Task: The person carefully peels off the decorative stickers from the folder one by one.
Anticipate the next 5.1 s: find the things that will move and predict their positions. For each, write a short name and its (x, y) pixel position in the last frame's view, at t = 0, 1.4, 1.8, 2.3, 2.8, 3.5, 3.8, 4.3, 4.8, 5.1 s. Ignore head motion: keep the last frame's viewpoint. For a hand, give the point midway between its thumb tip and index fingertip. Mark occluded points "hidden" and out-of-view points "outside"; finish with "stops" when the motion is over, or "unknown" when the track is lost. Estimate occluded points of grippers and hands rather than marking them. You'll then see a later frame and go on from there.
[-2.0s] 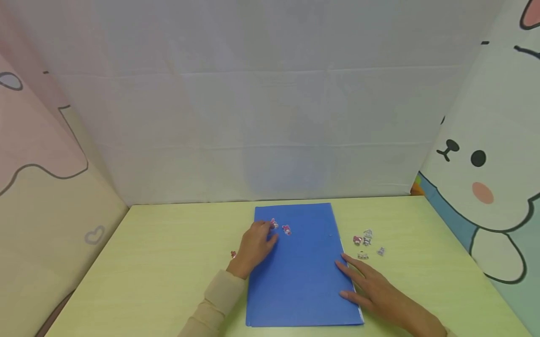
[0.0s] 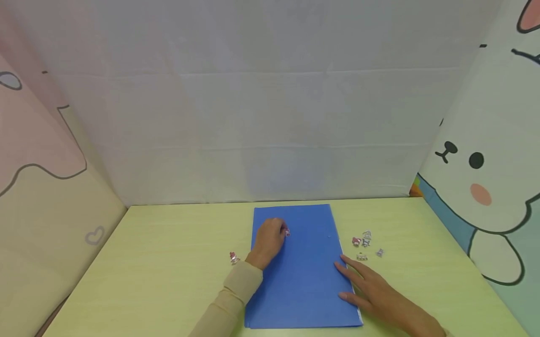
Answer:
small pink cartoon sticker: (286, 231) (277, 235) (270, 237) (263, 239) (254, 238) (241, 240) (237, 241) (234, 243) hidden hidden
left hand: (285, 230) (273, 232) (266, 234) (259, 235) (251, 235) (238, 237) (234, 239) (232, 242) (234, 238) (238, 235)

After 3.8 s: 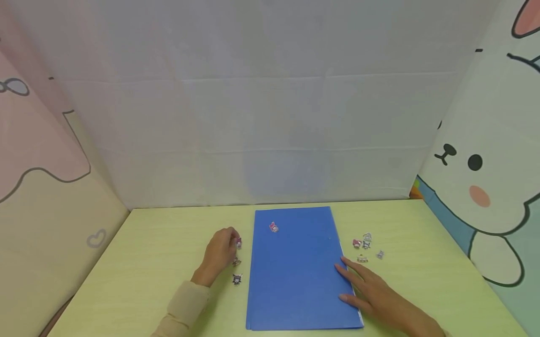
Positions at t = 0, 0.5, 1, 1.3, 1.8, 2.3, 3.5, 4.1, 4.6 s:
left hand: (236, 241) (233, 244) (235, 240) (239, 237) (248, 232) (255, 230) (271, 228) stops

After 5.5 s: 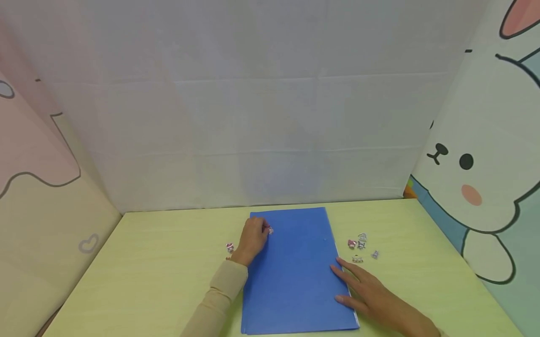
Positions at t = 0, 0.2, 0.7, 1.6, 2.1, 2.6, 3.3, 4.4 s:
small pink cartoon sticker: (270, 230) (270, 230) (268, 229) (252, 236) (239, 240) (229, 246) (219, 256) hidden
left hand: (266, 229) (266, 229) (264, 227) (249, 232) (237, 237) (227, 242) (215, 252) (224, 254)

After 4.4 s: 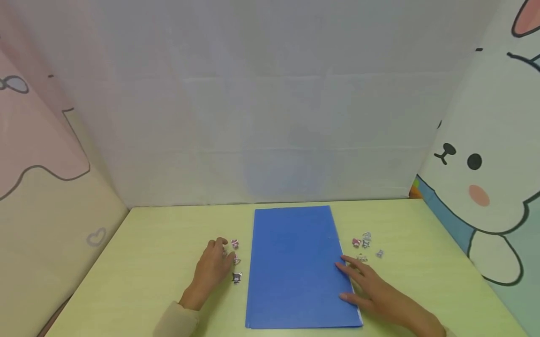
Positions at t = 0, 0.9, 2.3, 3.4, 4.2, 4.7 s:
blue plastic folder: (299, 265) (299, 265) (298, 251) (295, 243) (315, 238) (312, 236)
left hand: (229, 250) (259, 262) (274, 254) (341, 292) (316, 255) (292, 248)
right hand: (336, 279) (337, 272) (336, 259) (345, 247) (324, 275) (304, 287)

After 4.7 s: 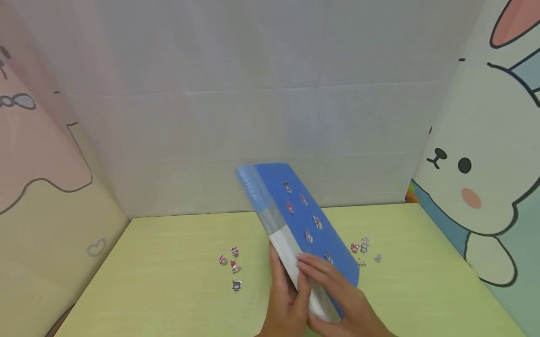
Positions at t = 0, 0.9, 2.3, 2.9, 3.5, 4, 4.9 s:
blue plastic folder: (307, 239) (312, 241) (308, 266) (311, 274) (307, 278) stops
left hand: (288, 250) (258, 246) (279, 267) (287, 285) (286, 294) (284, 294) (282, 292)
right hand: (300, 287) (330, 258) (324, 273) (326, 278) (323, 286) (324, 293) (323, 296)

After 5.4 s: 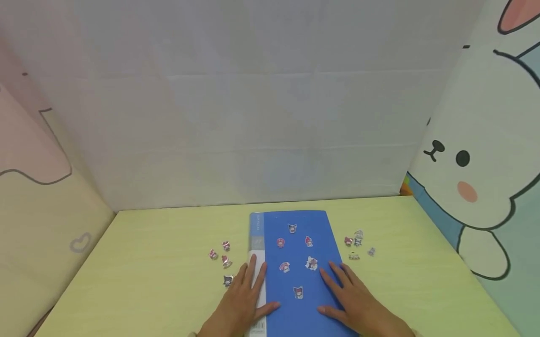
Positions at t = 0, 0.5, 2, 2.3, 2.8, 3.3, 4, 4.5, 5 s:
right hand: (317, 291) (318, 285) (310, 264) (309, 262) (308, 261) (308, 261) (312, 257) (312, 256) (317, 259)

